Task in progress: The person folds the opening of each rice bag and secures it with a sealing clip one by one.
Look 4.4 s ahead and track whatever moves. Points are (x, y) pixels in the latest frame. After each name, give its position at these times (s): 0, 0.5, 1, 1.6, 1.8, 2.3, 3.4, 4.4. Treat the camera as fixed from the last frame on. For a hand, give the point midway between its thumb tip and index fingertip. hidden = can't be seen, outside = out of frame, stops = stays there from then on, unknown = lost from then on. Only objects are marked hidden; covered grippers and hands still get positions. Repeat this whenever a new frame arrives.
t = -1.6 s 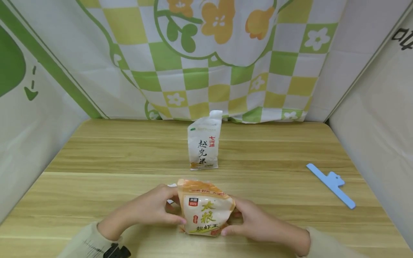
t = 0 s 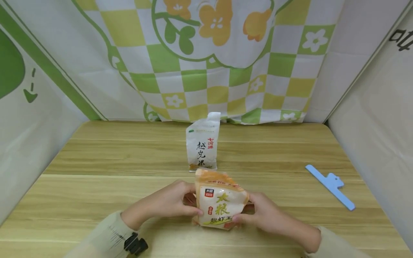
orange and cream rice bag: (221, 201) (228, 193) (234, 185) (242, 177) (244, 175) stops
left hand: (201, 204) (209, 196) (214, 190) (222, 181) (223, 179) (229, 163) (247, 151) (249, 153)
right hand: (223, 207) (230, 200) (237, 193) (244, 184) (246, 182) (255, 178) (258, 171) (257, 170)

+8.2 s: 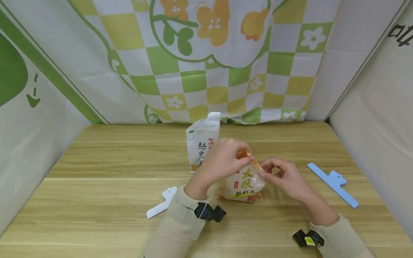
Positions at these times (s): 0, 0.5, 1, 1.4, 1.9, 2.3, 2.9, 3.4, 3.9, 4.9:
right hand: (252, 170) (251, 168) (252, 170) (253, 171) (253, 172) (263, 164) (305, 147) (321, 158) (321, 172) (321, 167)

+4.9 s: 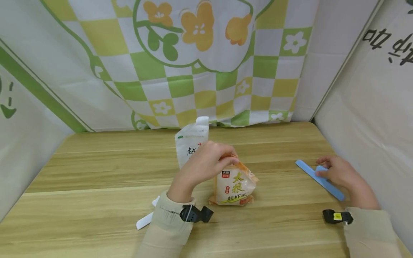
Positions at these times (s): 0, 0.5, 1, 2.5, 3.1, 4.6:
blue sealing clip: (320, 178) (315, 169) (304, 165) (267, 177) (270, 186) (261, 181)
right hand: (309, 166) (306, 159) (296, 159) (263, 171) (265, 181) (256, 177)

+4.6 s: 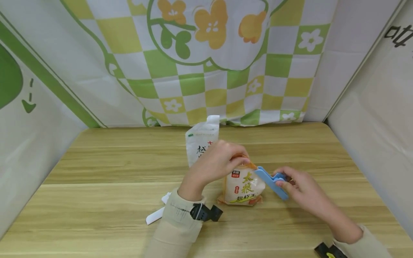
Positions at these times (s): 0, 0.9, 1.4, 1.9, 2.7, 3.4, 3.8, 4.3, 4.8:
blue sealing clip: (273, 182) (269, 178) (267, 175) (265, 174) (261, 171) (257, 169) stops
left hand: (243, 161) (243, 162) (241, 160) (238, 159) (237, 159) (232, 161) (233, 161) (235, 162) (237, 165)
right hand: (266, 178) (262, 173) (261, 171) (260, 170) (257, 167) (253, 165) (251, 165) (250, 164) (251, 177)

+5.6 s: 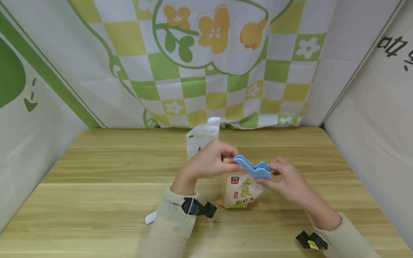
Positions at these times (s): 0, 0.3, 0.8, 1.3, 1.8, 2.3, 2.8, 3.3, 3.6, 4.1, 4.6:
orange and cream rice bag: (243, 182) (242, 182) (241, 181) (241, 181) (246, 178) (253, 172) (258, 165) (263, 158) (265, 154) (267, 150) (267, 150)
blue sealing clip: (254, 170) (254, 170) (254, 170) (254, 170) (258, 166) (266, 162) (272, 156) (277, 150) (279, 146) (280, 142) (280, 141)
left hand: (233, 167) (234, 165) (221, 182) (223, 188) (226, 185) (234, 178) (239, 171) (243, 162) (245, 159) (247, 155) (247, 155)
right hand: (250, 176) (252, 180) (251, 185) (249, 187) (253, 185) (259, 179) (264, 173) (268, 167) (270, 163) (272, 158) (272, 158)

